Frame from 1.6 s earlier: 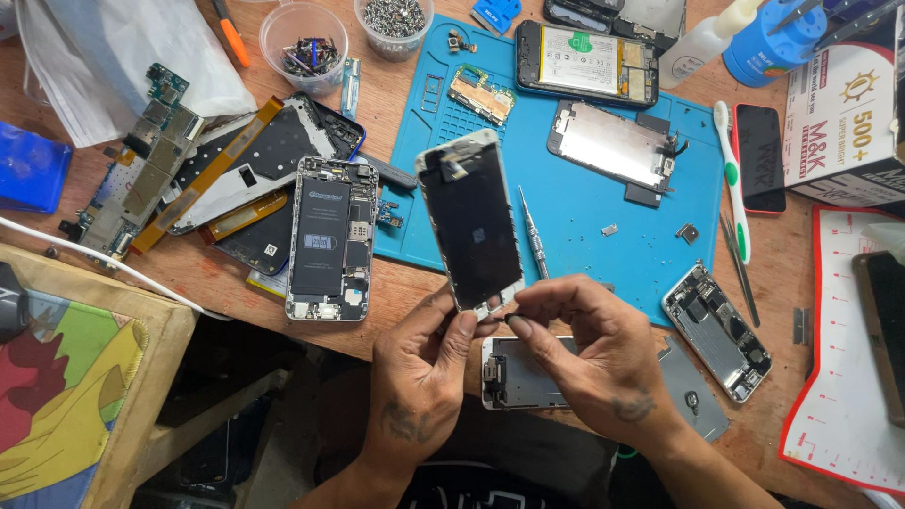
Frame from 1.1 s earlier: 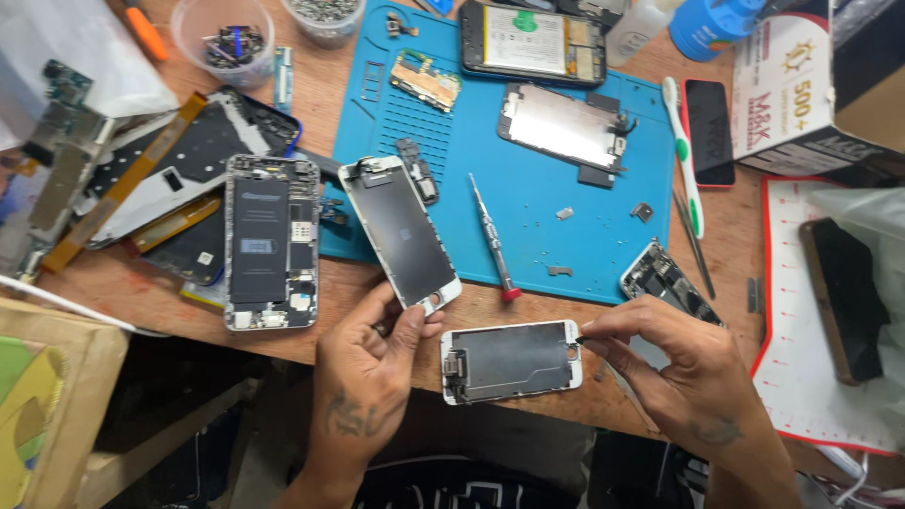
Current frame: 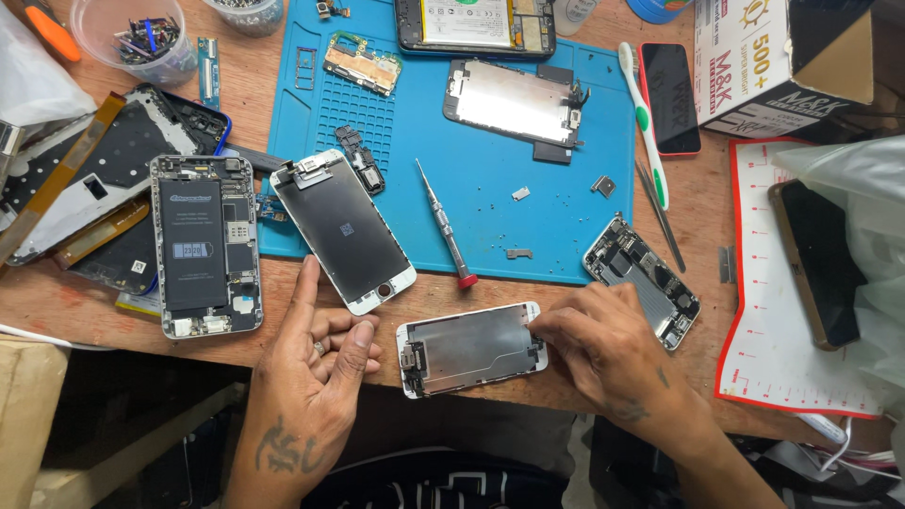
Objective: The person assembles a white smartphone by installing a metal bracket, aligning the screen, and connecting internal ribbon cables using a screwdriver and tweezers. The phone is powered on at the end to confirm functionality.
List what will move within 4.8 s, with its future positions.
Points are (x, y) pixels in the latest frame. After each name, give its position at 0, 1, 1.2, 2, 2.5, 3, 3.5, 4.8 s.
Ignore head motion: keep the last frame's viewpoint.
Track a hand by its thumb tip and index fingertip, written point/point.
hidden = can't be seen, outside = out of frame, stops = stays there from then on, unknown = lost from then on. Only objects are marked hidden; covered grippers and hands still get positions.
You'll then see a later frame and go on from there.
white phone screen with metal backplate: (471, 349) (471, 349) (471, 349) (482, 344) (478, 330) (480, 338) (490, 345) (494, 353)
small home button: (534, 336) (532, 335) (534, 333) (536, 333) (532, 311) (539, 322) (549, 331) (547, 334)
left hand: (370, 322)/(311, 260) (364, 319)/(315, 258) (363, 322)/(313, 264) (493, 415)/(488, 328) (485, 388)/(478, 294) (485, 388)/(476, 311) (488, 391)/(477, 322) (485, 395)/(481, 322)
right hand: (545, 343)/(536, 329) (535, 337)/(533, 324) (550, 336)/(545, 318) (545, 368)/(541, 336) (570, 356)/(571, 331) (565, 350)/(575, 317) (551, 343)/(555, 301) (550, 347)/(553, 300)

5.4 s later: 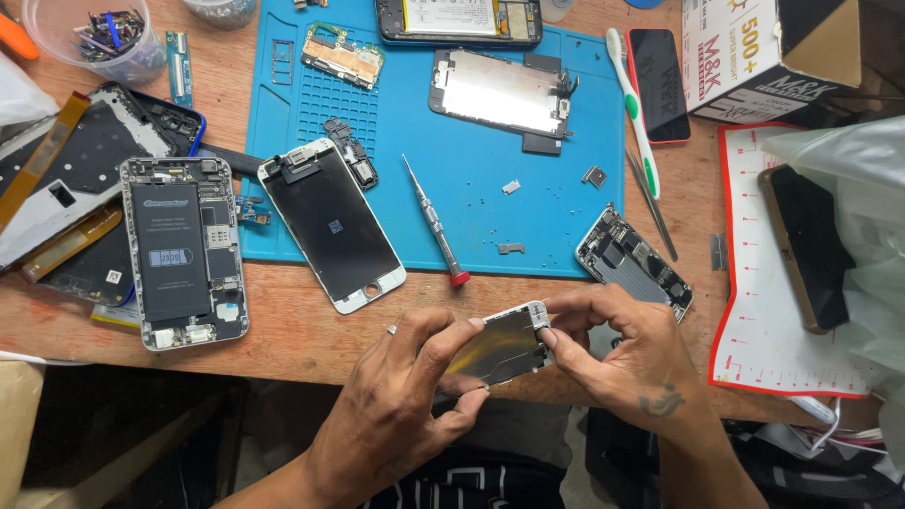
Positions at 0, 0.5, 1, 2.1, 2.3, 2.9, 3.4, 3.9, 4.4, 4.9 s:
right hand: (545, 338)/(549, 307) (546, 341)/(540, 316) (544, 342)/(537, 319) (553, 360)/(542, 323) (550, 358)/(541, 326) (549, 360)/(539, 330) (552, 366)/(539, 333) (552, 367)/(540, 340) (558, 370)/(541, 339) (547, 371)/(541, 344)

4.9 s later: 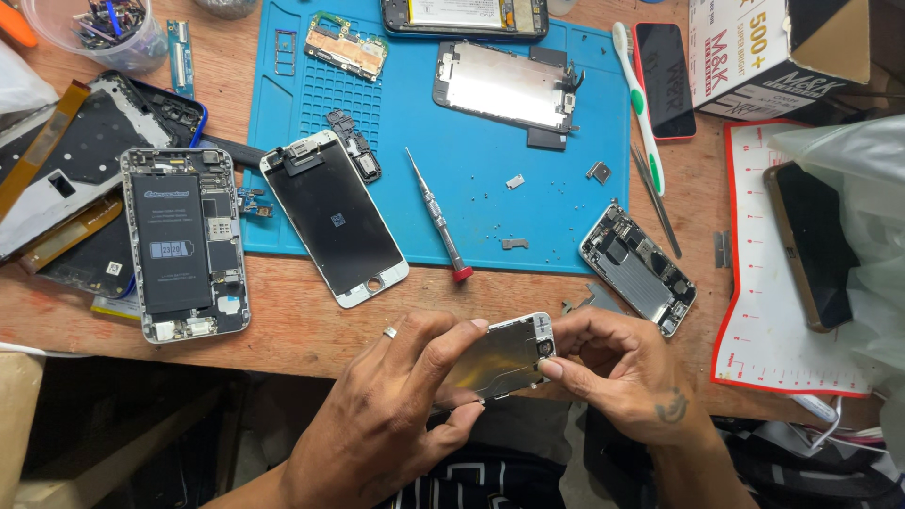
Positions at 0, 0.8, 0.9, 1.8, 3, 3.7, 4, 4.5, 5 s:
white phone screen with metal backplate: (488, 362) (488, 368) (489, 367) (406, 327) (405, 323) (434, 328) (435, 327) (436, 328) (446, 313)
small home button: (544, 348) (544, 359) (547, 359) (491, 339) (491, 331) (512, 352) hidden hidden hidden
small metal home button bracket: hidden hidden hidden hidden (565, 321) (524, 363) (514, 355) stops
left hand: (476, 409)/(478, 320) (474, 425)/(484, 325) (472, 430)/(481, 324) (422, 354)/(422, 339) (426, 347)/(427, 332) (450, 351)/(458, 348) (450, 352)/(460, 351) (452, 354)/(463, 353) (468, 369)/(468, 355)
right hand: (548, 369)/(542, 341) (545, 362)/(538, 348) (550, 362)/(541, 346) (565, 275)/(565, 257) (565, 351)/(576, 324) (536, 372)/(537, 361) (526, 367)/(528, 358) (516, 361)/(521, 348) (519, 364)/(537, 302)

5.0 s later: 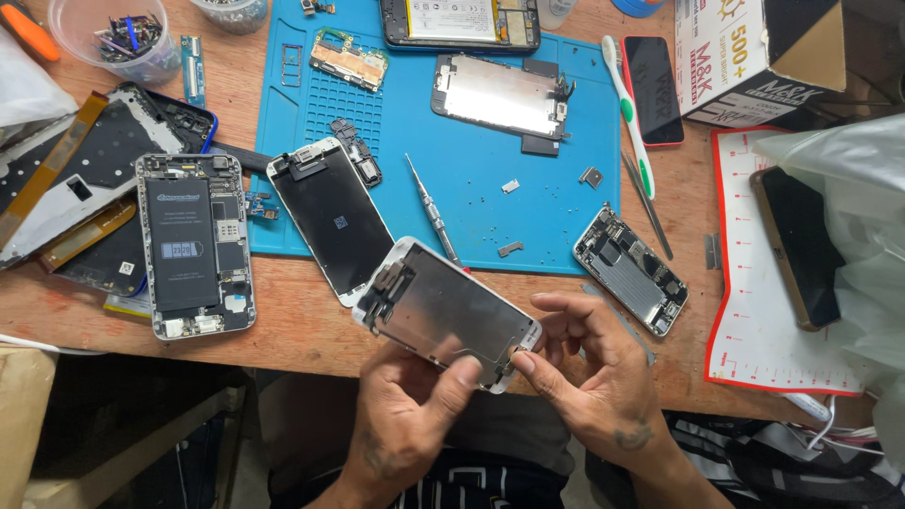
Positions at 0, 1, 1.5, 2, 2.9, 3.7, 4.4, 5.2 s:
white phone screen with metal backplate: (447, 314) (395, 301) (331, 298) (317, 299) (404, 275) (402, 276) (408, 270) (413, 272)
silver screwdriver with red cap: (436, 221) (436, 221) (436, 221) (436, 206) (667, 336) (691, 293) (642, 262) (593, 335)
left hand: (469, 366)/(469, 354) (462, 358)/(437, 328) (411, 351)/(373, 308) (398, 344)/(367, 311) (463, 334)/(443, 308) (463, 333)/(442, 306) (467, 328)/(448, 304) (468, 335)/(448, 301)
right hand: (519, 363)/(536, 303) (681, 297)/(691, 279) (670, 276)/(677, 259) (436, 238)/(445, 207) (670, 390)/(660, 335) (679, 302)/(671, 277) (618, 263)/(677, 224) (579, 345)/(646, 303)

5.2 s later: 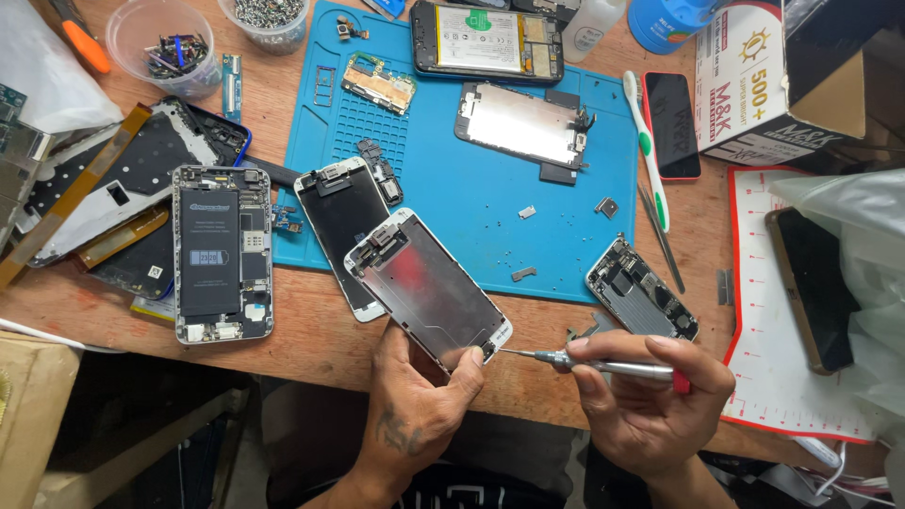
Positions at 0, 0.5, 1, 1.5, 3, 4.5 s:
silver screwdriver with red cap: (601, 365) (594, 360) (587, 371) (562, 376) (615, 382) (572, 388)
left hand: (477, 357)/(459, 321) (478, 355)/(460, 322) (481, 352)/(461, 316) (482, 355)/(470, 326) (483, 356)/(473, 339) (470, 346)/(467, 333)
right hand: (587, 374)/(656, 338) (581, 369)/(644, 329) (570, 379)/(634, 342) (570, 393)/(599, 359) (589, 385)/(629, 354) (561, 396)/(599, 378)

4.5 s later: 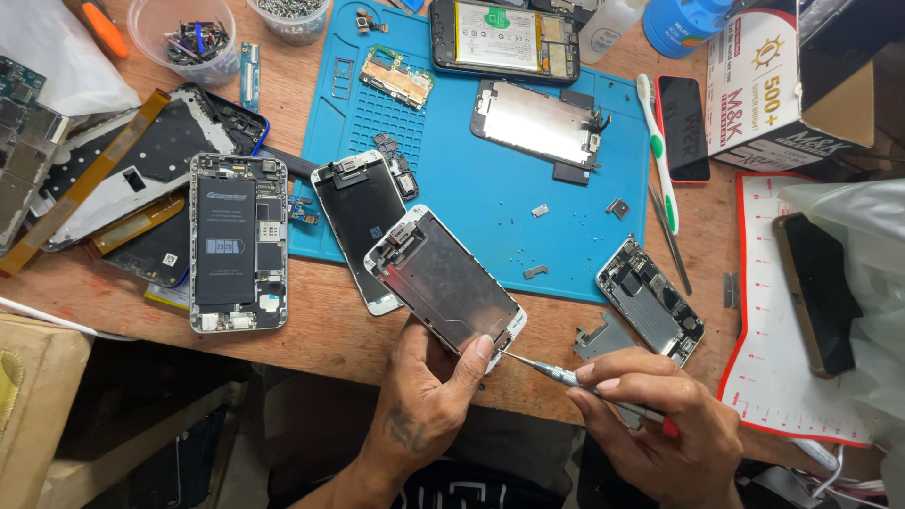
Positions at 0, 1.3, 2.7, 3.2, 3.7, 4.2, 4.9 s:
white phone screen with metal backplate: (444, 287) (450, 288) (456, 292) (462, 295) (483, 309) (533, 349) (362, 443)
silver screwdriver with red cap: (587, 387) (576, 389) (576, 402) (781, 357) (728, 316) (697, 326) (697, 326)
left hand: (485, 343)/(480, 329) (485, 345)/(483, 338) (486, 346)/(485, 344) (494, 348)/(494, 345) (510, 362)/(514, 360) (567, 423)/(559, 397) (281, 454)/(385, 370)
right hand: (576, 395)/(616, 377) (560, 396)/(593, 373) (555, 399)/(577, 354) (766, 358)/(790, 362) (725, 337)/(738, 342) (589, 376)/(581, 353) (391, 376)/(378, 334)

